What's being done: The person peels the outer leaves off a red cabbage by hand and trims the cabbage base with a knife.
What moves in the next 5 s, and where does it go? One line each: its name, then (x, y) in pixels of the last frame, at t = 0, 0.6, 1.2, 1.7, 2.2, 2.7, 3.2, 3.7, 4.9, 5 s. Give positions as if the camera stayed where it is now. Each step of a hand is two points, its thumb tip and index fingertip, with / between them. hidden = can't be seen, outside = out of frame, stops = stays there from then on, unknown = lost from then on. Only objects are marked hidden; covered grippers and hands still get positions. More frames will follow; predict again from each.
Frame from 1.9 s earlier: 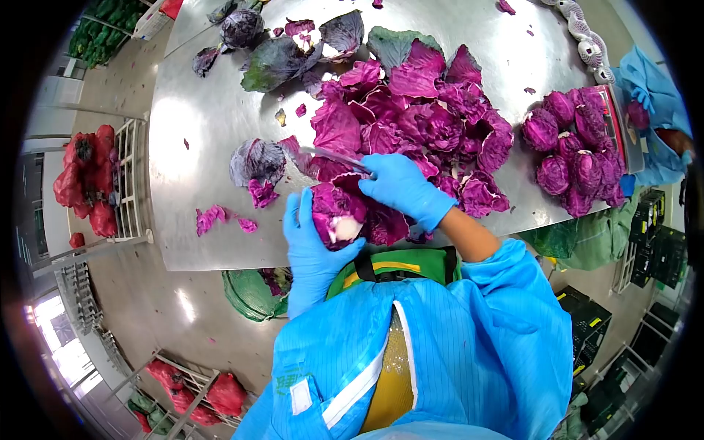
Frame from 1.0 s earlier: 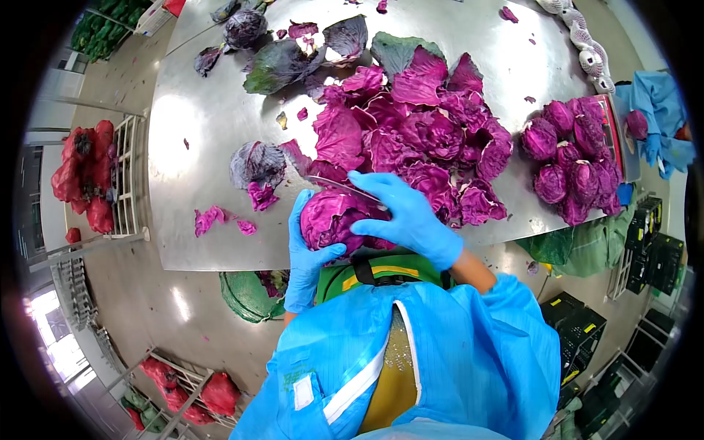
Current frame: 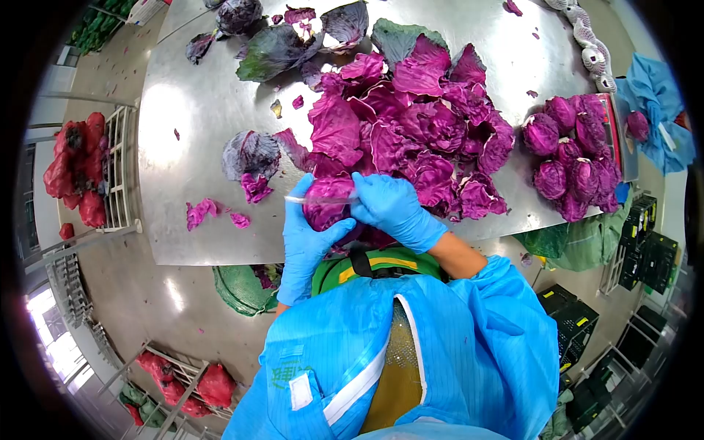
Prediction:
red cabbage head: (330, 205) (331, 203) (311, 215) (314, 212) (314, 210) (318, 213) (326, 229) (346, 256) (353, 259) (352, 259)
knife with dark handle: (333, 200) (363, 163) (404, 132) (329, 187) (328, 177) (335, 195) (320, 192) (335, 248) (352, 214) (350, 223)
left hand: (353, 226)/(309, 181) (339, 227)/(296, 186) (312, 221)/(286, 188) (322, 216)/(294, 177) (306, 204)/(286, 200) (317, 209)/(286, 202) (299, 218)/(313, 201) (325, 224)/(350, 220) (332, 235)/(357, 219) (330, 233)/(349, 220)
right hand: (354, 198)/(359, 180) (353, 204)/(360, 172) (394, 174)/(402, 142) (329, 234)/(330, 162) (330, 222)/(335, 187) (350, 202)/(346, 182) (340, 235)/(317, 181) (359, 259)/(337, 210) (369, 242)/(350, 215) (368, 241)/(352, 218)

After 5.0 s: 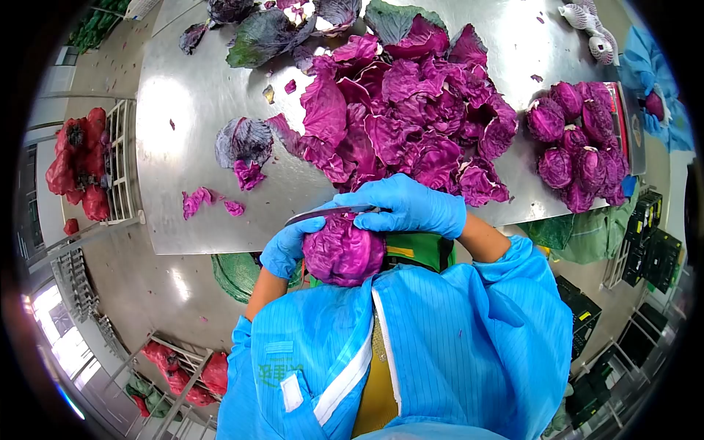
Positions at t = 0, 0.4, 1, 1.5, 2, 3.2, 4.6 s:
red cabbage head: (343, 247) (351, 244) (353, 246) (354, 244) (336, 228) (337, 216) (352, 183)
knife with dark handle: (339, 210) (353, 196) (363, 166) (352, 191) (377, 139) (345, 178) hidden
left hand: (320, 220)/(343, 206) (326, 220)/(367, 202) (336, 223)/(381, 201) (329, 218)/(367, 202) (337, 237)/(331, 185) (358, 235)/(303, 190) (328, 210)/(304, 169)
right hand: (357, 228)/(341, 204) (375, 246)/(350, 197) (375, 207)/(349, 187) (363, 229)/(349, 195) (384, 177)/(381, 148) (359, 182)/(363, 177) (358, 216)/(369, 128)

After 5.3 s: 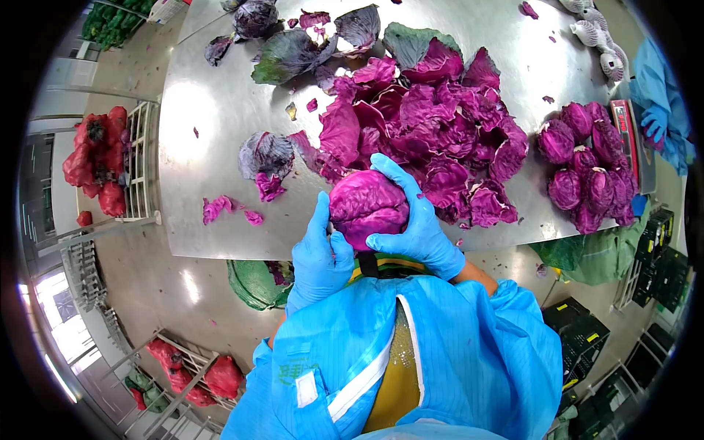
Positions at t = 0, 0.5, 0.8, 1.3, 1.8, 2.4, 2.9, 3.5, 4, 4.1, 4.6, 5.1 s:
red cabbage head: (368, 209) (375, 212) (372, 215) (366, 220) (370, 197) (360, 202) (365, 206) (373, 194) (374, 193) (361, 207) (315, 210) (305, 216)
knife with dark handle: hidden hidden hidden hidden hidden hidden hidden hidden hidden hidden (372, 191) (363, 178)
left hand: (325, 235)/(321, 199) (333, 217)/(340, 197) (339, 222)/(347, 204) (339, 238)/(339, 211) (347, 238)/(323, 181) (321, 227)/(341, 188) (394, 251)/(319, 159) (325, 198)/(337, 174) (366, 242)/(311, 172) (368, 258)/(304, 157) (272, 217)/(343, 184) (261, 224)/(323, 196)
right hand: (367, 241)/(383, 161) (376, 251)/(392, 161) (378, 254)/(379, 167) (379, 253)/(356, 174) (373, 235)/(385, 141) (376, 240)/(379, 150) (403, 205)/(362, 161) (378, 245)/(390, 132) (391, 190)/(375, 147) (381, 190)/(359, 168) (382, 193)/(390, 173) (392, 201)/(396, 185)

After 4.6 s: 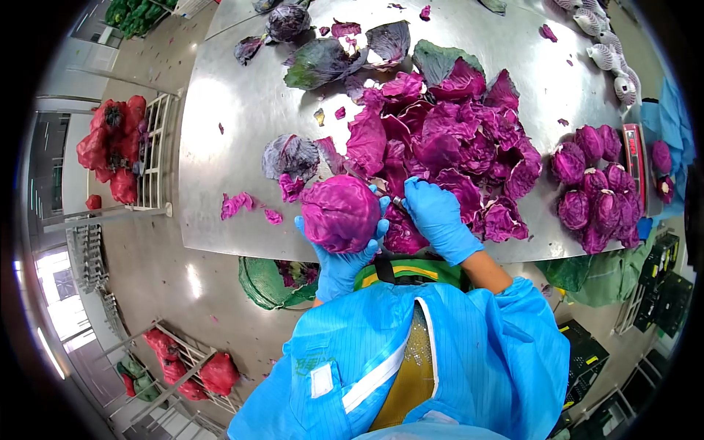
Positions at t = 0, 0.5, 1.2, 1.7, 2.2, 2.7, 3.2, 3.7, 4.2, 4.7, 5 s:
red cabbage head: (340, 213) (329, 218) (353, 219) (351, 215) (352, 215) (360, 227) (353, 225) (343, 213) (361, 224) (346, 230) (344, 231)
knife with dark handle: (394, 200) (386, 186) (384, 217) (370, 214) (367, 208) (376, 182) (365, 265) (505, 180) (387, 180) hidden hidden
purple cabbage leaf with white edge: hidden hidden hidden hidden hidden hidden (381, 220) (457, 181) (477, 169) stops
left hand: (297, 216)/(369, 191) (286, 222)/(347, 201) (372, 239)/(318, 193) (371, 237)/(323, 194) (375, 232)/(325, 196) (381, 250)/(322, 199) (376, 249)/(322, 199) (355, 242)/(314, 184) (369, 258)/(334, 192) (348, 257)/(319, 205) (348, 250)/(325, 194)
right hand: (403, 202)/(412, 184) (413, 211)/(417, 196) (396, 234)/(397, 217) (379, 225)/(391, 226) (389, 216)/(395, 215) (377, 208)/(387, 182) (388, 255)/(388, 217) (461, 207)/(491, 179) (381, 214)/(381, 199) (426, 198)/(425, 188) (397, 215)/(389, 192)

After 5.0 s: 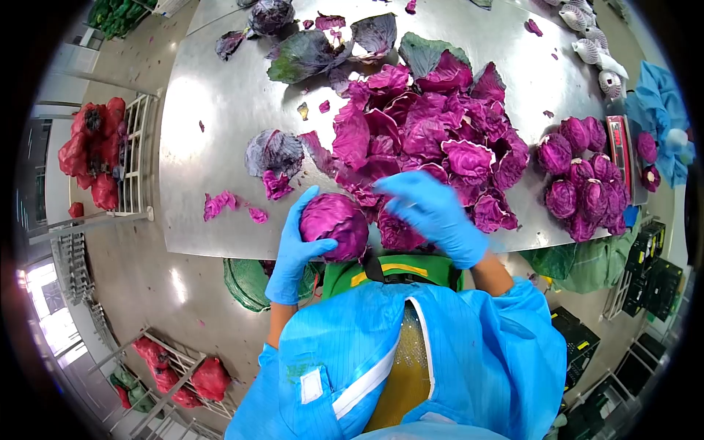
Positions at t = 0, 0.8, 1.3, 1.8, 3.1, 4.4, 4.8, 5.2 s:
red cabbage head: (333, 227) (333, 210) (330, 209) (328, 208) (340, 208) (339, 216) (330, 205) (338, 208)
knife with dark handle: hidden (339, 213) (333, 200) (327, 186) (363, 181) hidden (345, 172) (357, 184)
left hand: (339, 247)/(312, 189) (338, 225)/(317, 177) (337, 209)/(315, 171) (332, 214)/(313, 181) (350, 236)/(323, 178) (352, 232)/(311, 181) (337, 229)/(301, 190) (347, 236)/(313, 175)
right hand: (389, 209)/(380, 185) (358, 208)/(346, 188) (349, 194)/(340, 180) (343, 172)/(346, 166) (361, 206)/(349, 163) (354, 182)/(352, 171) (351, 213)/(345, 170) (358, 227)/(354, 193)

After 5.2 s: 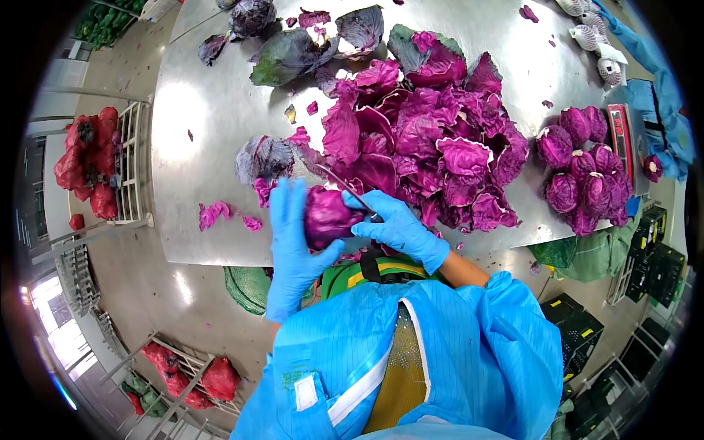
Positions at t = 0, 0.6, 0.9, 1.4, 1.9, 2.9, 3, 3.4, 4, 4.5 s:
red cabbage head: (330, 217) (313, 211) (321, 213) (318, 213) (317, 212) (316, 227) (316, 227) (334, 234) (325, 233) (342, 244)
knife with dark handle: (349, 190) (351, 175) (350, 185) (327, 174) (344, 186) (435, 129) (428, 134) (349, 243) (343, 231) (352, 218)
left hand: (341, 244)/(302, 185) (327, 234)/(288, 188) (340, 232)/(295, 184) (327, 232)/(301, 175) (270, 218)/(300, 194) (269, 236)/(302, 211) (268, 235)/(303, 210) (288, 227)/(326, 212) (290, 246)/(301, 215) (344, 254)/(318, 214)
right hand: (352, 234)/(346, 199) (341, 213)/(346, 199) (349, 212)/(351, 172) (325, 212)/(325, 180) (336, 222)/(338, 176) (429, 152)/(441, 122) (417, 164)/(426, 131) (357, 240)/(342, 198) (345, 257)/(352, 196) (356, 253)/(342, 204)

